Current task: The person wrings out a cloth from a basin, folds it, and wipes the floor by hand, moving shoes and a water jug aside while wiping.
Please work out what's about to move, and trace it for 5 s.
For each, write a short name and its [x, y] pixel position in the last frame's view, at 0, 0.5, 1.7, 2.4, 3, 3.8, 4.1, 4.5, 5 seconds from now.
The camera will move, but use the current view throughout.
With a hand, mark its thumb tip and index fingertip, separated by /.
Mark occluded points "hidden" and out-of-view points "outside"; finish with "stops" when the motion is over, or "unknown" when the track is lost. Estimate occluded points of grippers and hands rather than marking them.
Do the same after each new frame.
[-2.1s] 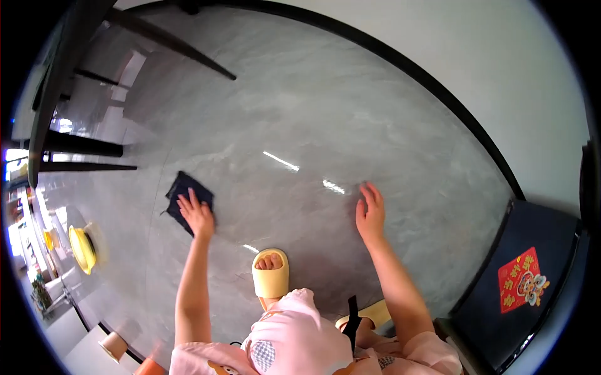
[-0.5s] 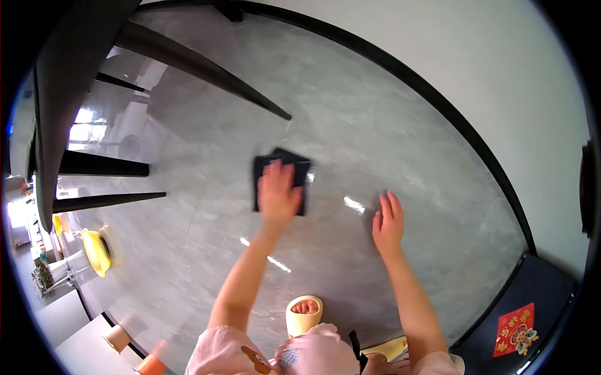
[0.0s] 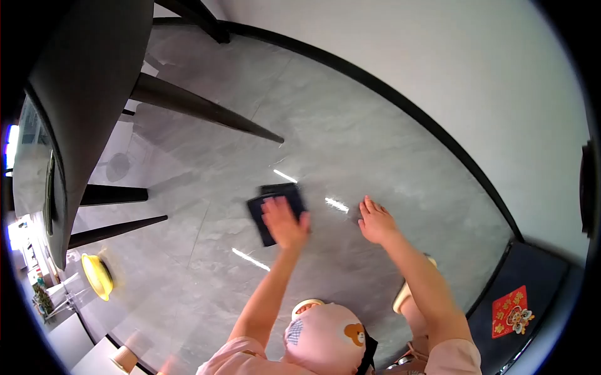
dark navy cloth: [277, 212] [306, 146] [440, 184] [329, 223] [209, 247] [182, 257] [163, 250] [181, 248] [207, 282]
left hand: [305, 214]/[279, 198] [323, 155]/[312, 131] [447, 208]/[455, 192] [353, 224]/[337, 209] [225, 236]/[203, 231] [195, 251]/[177, 244] [177, 252]/[163, 240] [196, 249]/[181, 238] [224, 292]/[210, 277]
right hand: [361, 220]/[363, 204] [394, 190]/[390, 178] [459, 198]/[457, 190] [360, 209]/[350, 205] [294, 226]/[282, 212] [231, 258]/[220, 241] [231, 257]/[218, 240] [229, 257]/[218, 243] [223, 256]/[212, 255]

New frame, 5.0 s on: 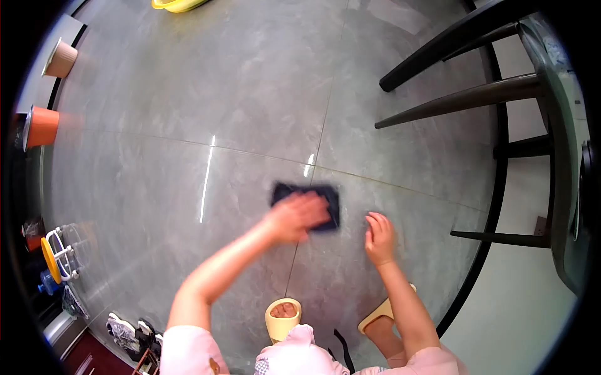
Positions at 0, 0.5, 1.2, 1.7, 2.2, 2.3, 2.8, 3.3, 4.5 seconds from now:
dark navy cloth: [306, 206] [317, 216] [210, 145] [226, 260] [183, 179] [198, 204] [199, 212] [171, 87] [260, 219]
left hand: [304, 234]/[326, 215] [335, 244]/[342, 223] [234, 150]/[223, 127] [248, 285]/[248, 265] [208, 197]/[198, 170] [221, 233]/[215, 208] [191, 236]/[188, 227] [173, 208]/[168, 198] [178, 186]/[178, 174]
right hand: [370, 230]/[369, 218] [343, 234]/[338, 224] [338, 253]/[330, 243] [280, 251]/[268, 243] [228, 223]/[214, 214] [213, 226]/[201, 215] [221, 248]/[214, 238] [171, 104]/[162, 92] [280, 232]/[260, 238]

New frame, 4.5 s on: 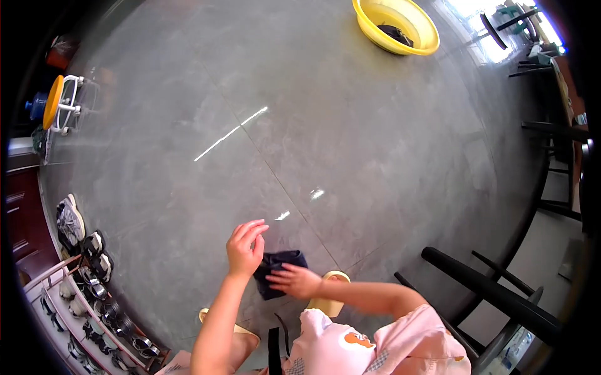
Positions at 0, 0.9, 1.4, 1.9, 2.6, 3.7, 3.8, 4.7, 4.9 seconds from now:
dark navy cloth: [281, 273] [248, 226] [289, 136] [195, 197] [171, 247] [157, 248] [151, 267] [130, 217] [122, 240]
left hand: [258, 234]/[265, 227] [257, 236]/[263, 230] [198, 259]/[203, 255] [176, 248]/[178, 244] [137, 258]/[137, 255] [169, 253]/[160, 238] [162, 271]/[153, 256] [136, 212]/[124, 201] [125, 235]/[115, 229]
right hand: [288, 293]/[271, 285] [262, 254]/[252, 247] [275, 157]/[272, 136] [200, 219]/[190, 208] [179, 269]/[168, 264] [167, 221]/[159, 216] [161, 221]/[153, 218] [152, 233]/[145, 229] [154, 225]/[146, 215]

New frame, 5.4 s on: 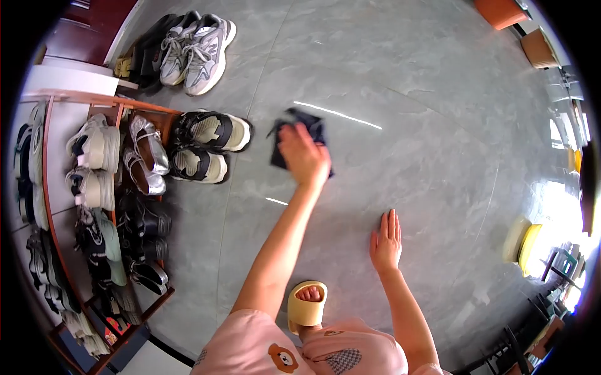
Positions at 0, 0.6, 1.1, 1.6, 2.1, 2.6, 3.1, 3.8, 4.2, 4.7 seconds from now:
dark navy cloth: [300, 142] [286, 152] [369, 173] [323, 192] [309, 196] [236, 220] [196, 215] [242, 102] [284, 99] [232, 110]
pair of black and cream sneakers: [208, 145] [208, 145] [208, 145] [235, 190] [193, 274] stops
left hand: [317, 142]/[298, 124] [295, 151]/[288, 133] [231, 153]/[216, 135] [258, 206]/[246, 209] [211, 282]/[203, 283] [231, 262]/[222, 252] [207, 205]/[188, 202] [266, 99]/[252, 86] [304, 114]/[298, 95] [257, 115]/[248, 99]
right hand: [375, 233]/[387, 214] [379, 220]/[376, 205] [342, 186]/[359, 167] [313, 222]/[308, 200] [302, 224]/[295, 205] [249, 238]/[231, 231] [295, 220]/[284, 207] [299, 207]/[296, 183] [331, 212]/[326, 195] [330, 210]/[326, 193]

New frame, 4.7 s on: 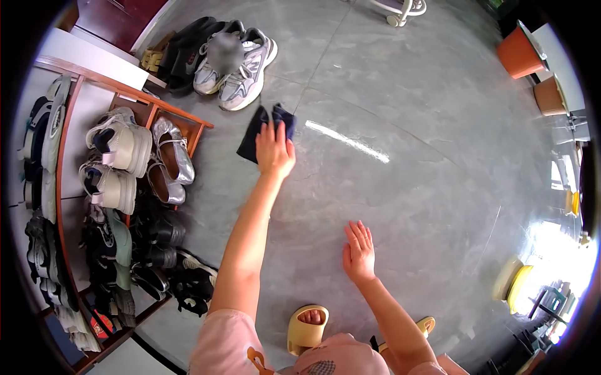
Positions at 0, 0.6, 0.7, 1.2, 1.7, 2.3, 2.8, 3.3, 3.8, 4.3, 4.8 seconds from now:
dark navy cloth: [267, 134] [338, 189] [353, 206] [378, 194] [418, 190] [453, 234] [363, 274] [482, 249] [461, 252] [496, 226] [477, 275]
left hand: [290, 143]/[284, 126] [362, 207]/[358, 185] [369, 227]/[368, 202] [326, 241]/[333, 227] [337, 250]/[346, 240] [347, 244]/[357, 236] [393, 256]/[405, 253] [435, 275]/[446, 277] [465, 264]/[470, 265] [459, 266]/[464, 267] [473, 260]/[476, 264]
right hand: [348, 244]/[347, 228] [373, 247]/[375, 232] [377, 246]/[379, 231] [375, 213]/[385, 193] [399, 202]/[408, 183] [443, 242]/[451, 229] [360, 296]/[352, 283] [471, 265]/[475, 250] [452, 265]/[457, 250] [488, 230]/[492, 220] [470, 283]/[475, 272]

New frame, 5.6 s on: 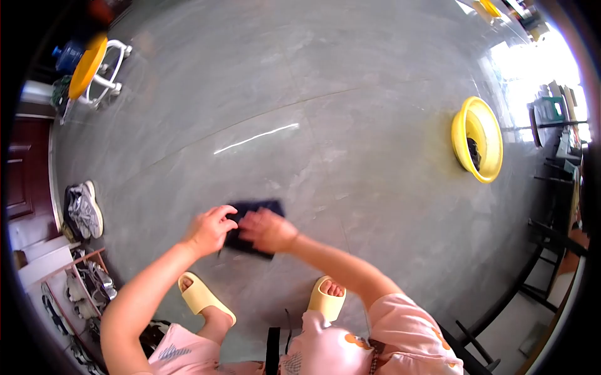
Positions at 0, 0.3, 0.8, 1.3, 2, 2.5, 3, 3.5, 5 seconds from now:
dark navy cloth: [254, 228] [340, 114] [202, 234] [281, 127] [205, 193] [170, 196] [123, 256] [115, 215] [107, 169]
left hand: [225, 227]/[232, 226] [169, 251]/[177, 247] [164, 221]/[167, 214] [158, 230]/[161, 223] [185, 213]/[183, 201] [181, 185]/[168, 173] [118, 243]/[113, 250] [121, 208]/[113, 199] [116, 155]/[107, 151]
right hand: [255, 245]/[242, 234] [328, 121]/[333, 104] [206, 253]/[191, 243] [270, 138]/[277, 119] [203, 219]/[196, 204] [212, 195]/[209, 184] [155, 192]/[150, 180] [149, 175]/[150, 156] [140, 143]/[135, 144]

